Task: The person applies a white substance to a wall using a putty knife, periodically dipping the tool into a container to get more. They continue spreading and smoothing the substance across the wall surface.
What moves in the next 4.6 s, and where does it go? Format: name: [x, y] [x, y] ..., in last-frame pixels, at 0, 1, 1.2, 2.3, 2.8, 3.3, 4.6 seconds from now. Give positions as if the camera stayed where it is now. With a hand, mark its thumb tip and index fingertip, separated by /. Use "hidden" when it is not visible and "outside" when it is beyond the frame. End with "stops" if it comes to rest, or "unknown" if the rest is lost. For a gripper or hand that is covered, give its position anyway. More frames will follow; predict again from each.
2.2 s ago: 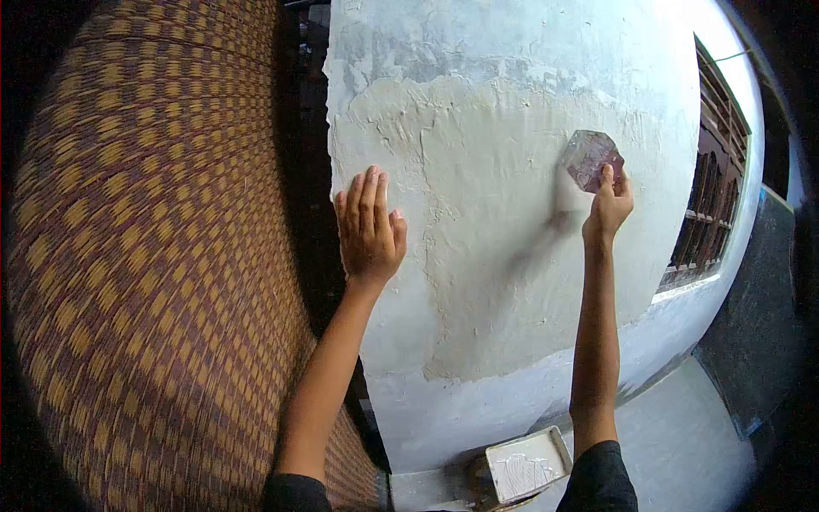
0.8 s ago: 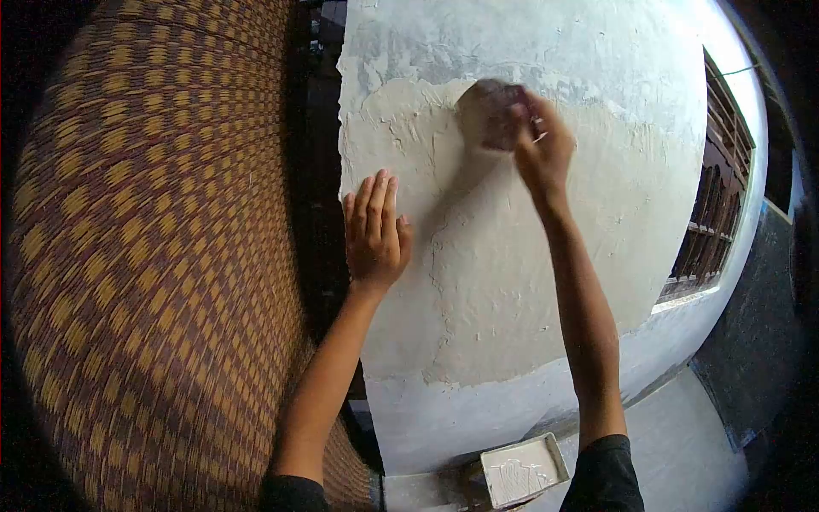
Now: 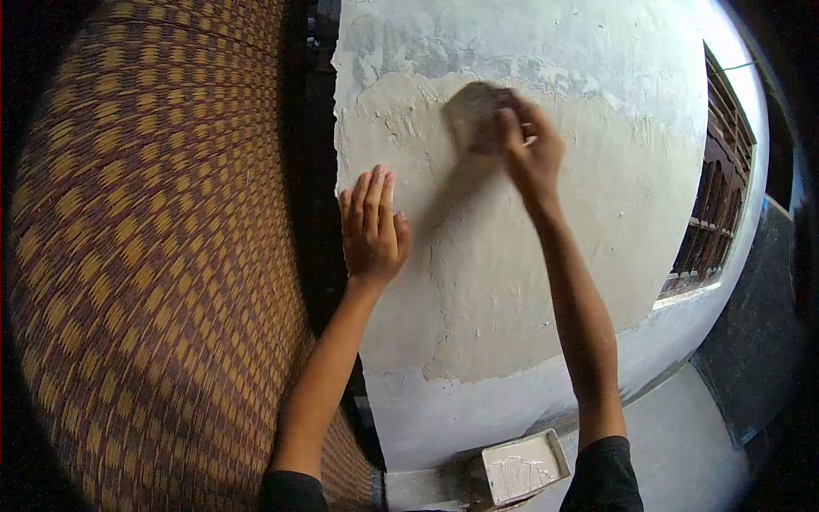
maroon polygonal putty scraper: [481, 118] [462, 168] [610, 124] [613, 140] [590, 144] [626, 162] [539, 474]
left hand: [399, 211]/[390, 175] [401, 224]/[389, 186] [406, 234]/[394, 198] [420, 255]/[405, 219] [421, 259]/[404, 224] [429, 281]/[407, 245] [506, 495]/[496, 491]
right hand: [505, 112]/[509, 98] [492, 155]/[492, 134] [627, 126]/[628, 120] [627, 143]/[625, 133] [611, 143]/[610, 134] [637, 166]/[636, 163] [541, 470]/[538, 468]

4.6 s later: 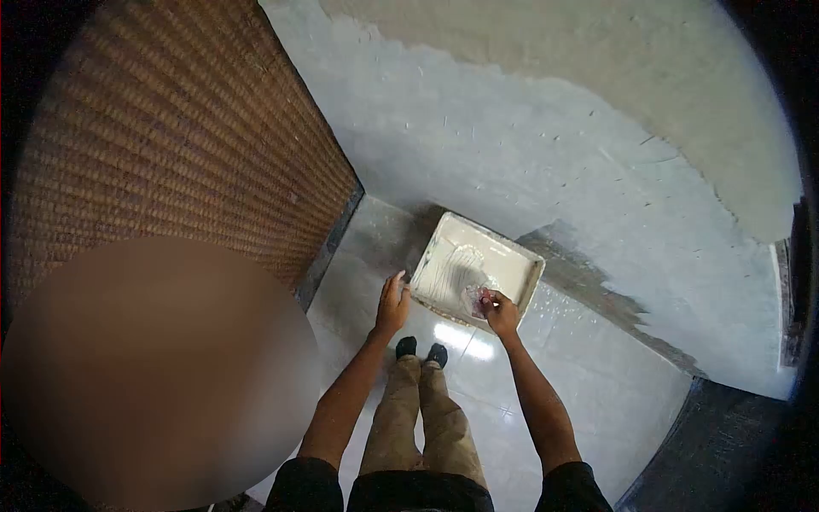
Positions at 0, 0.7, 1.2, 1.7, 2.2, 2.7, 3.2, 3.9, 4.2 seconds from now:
maroon polygonal putty scraper: [477, 301] [442, 271] [431, 294] [439, 288] [461, 292] [507, 249] [538, 28] hidden hidden
left hand: [406, 286]/[403, 272] [405, 299]/[400, 287] [399, 297]/[396, 286] [397, 300]/[393, 291] [389, 293]/[387, 283] [380, 214]/[380, 197] [238, 52]/[245, 22] unknown
right hand: [484, 299]/[483, 292] [451, 276]/[442, 267] [440, 293]/[432, 285] [446, 281]/[438, 277] [467, 284]/[462, 280] [520, 253]/[510, 236] [614, 80]/[578, 36] unknown

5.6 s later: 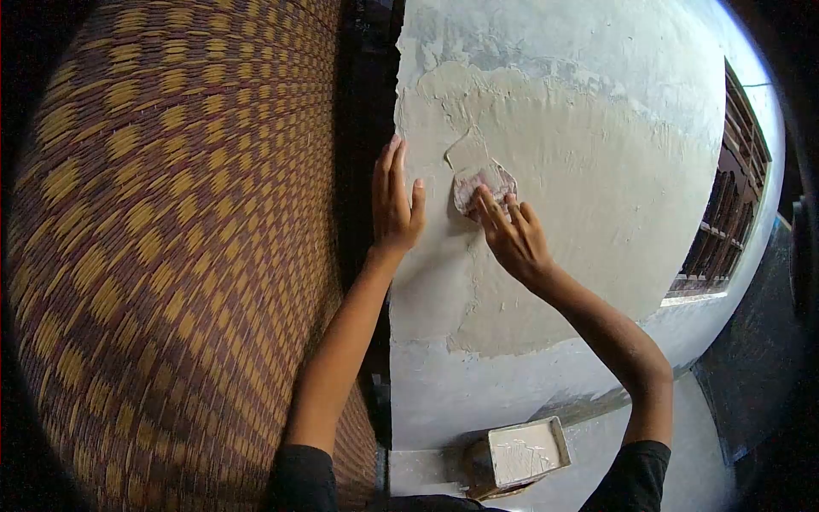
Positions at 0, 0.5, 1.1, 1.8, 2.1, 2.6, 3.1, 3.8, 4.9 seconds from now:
maroon polygonal putty scraper: [484, 191] [494, 170] [488, 140] [505, 138] [552, 135] [527, 147] [519, 154] [495, 177] [560, 140]
right hand: [492, 226]/[480, 200] [519, 184]/[514, 163] [508, 135]/[507, 118] [525, 133]/[526, 119] [572, 138]/[575, 126] [546, 147]/[548, 135] [541, 154]/[544, 139] [516, 171]/[517, 156] [579, 139]/[582, 129]

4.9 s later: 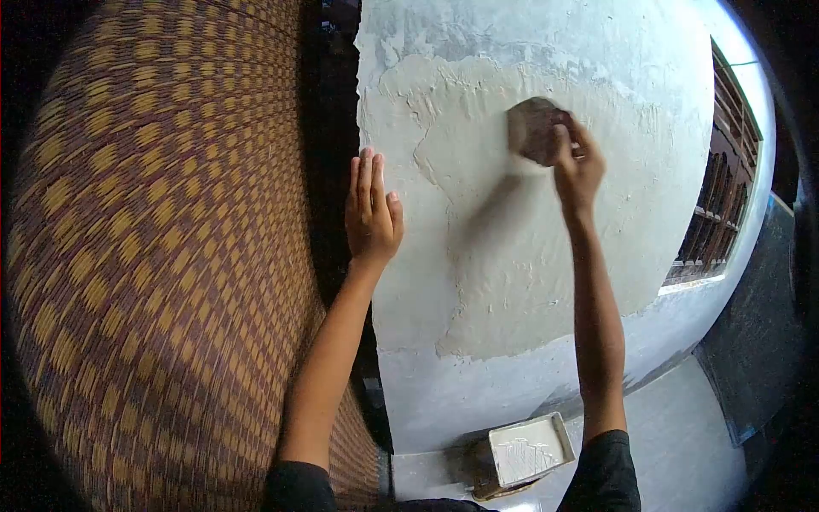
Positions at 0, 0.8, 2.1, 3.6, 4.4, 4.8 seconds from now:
maroon polygonal putty scraper: [539, 131] [508, 151] [467, 170] [544, 173] [531, 175] [520, 132]
right hand: [560, 127]/[562, 117] [525, 148]/[526, 134] [488, 162]/[491, 148] [558, 174]/[558, 163] [551, 178]/[551, 165] [542, 130]/[546, 117]

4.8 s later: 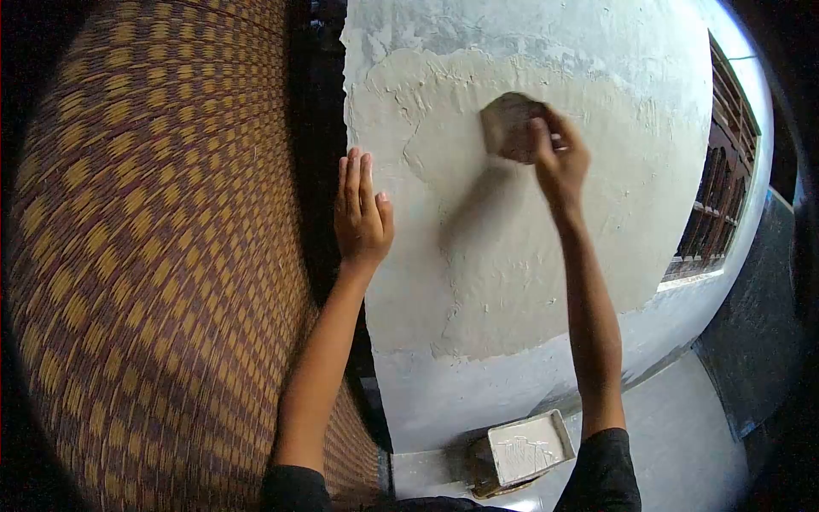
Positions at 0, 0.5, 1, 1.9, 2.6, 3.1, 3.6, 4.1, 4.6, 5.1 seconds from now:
maroon polygonal putty scraper: [514, 127] [509, 132] [453, 112] [476, 124] [489, 123] [476, 102] [442, 142] [508, 117] [463, 181] [484, 178]
right hand: [537, 124]/[541, 111] [536, 129]/[539, 113] [477, 102]/[480, 91] [501, 118]/[502, 104] [518, 117]/[523, 103] [490, 98]/[495, 86] [473, 124]/[476, 109] [531, 113]/[536, 99] [486, 173]/[489, 158] [505, 175]/[509, 161]

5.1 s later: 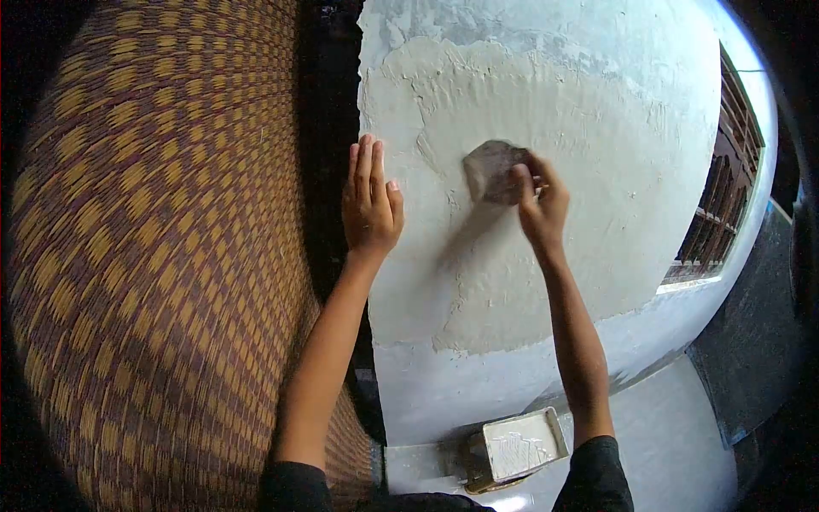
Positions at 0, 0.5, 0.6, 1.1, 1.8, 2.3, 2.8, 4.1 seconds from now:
maroon polygonal putty scraper: [496, 172] [512, 160] [477, 181] [494, 156] [566, 133] [629, 190] [573, 327] [548, 446]
right hand: [519, 169]/[522, 156] [535, 160]/[537, 143] [510, 169]/[511, 151] [528, 145]/[530, 130] [584, 137]/[582, 123] [645, 193]/[642, 184] [586, 321]/[582, 311] [551, 443]/[548, 442]

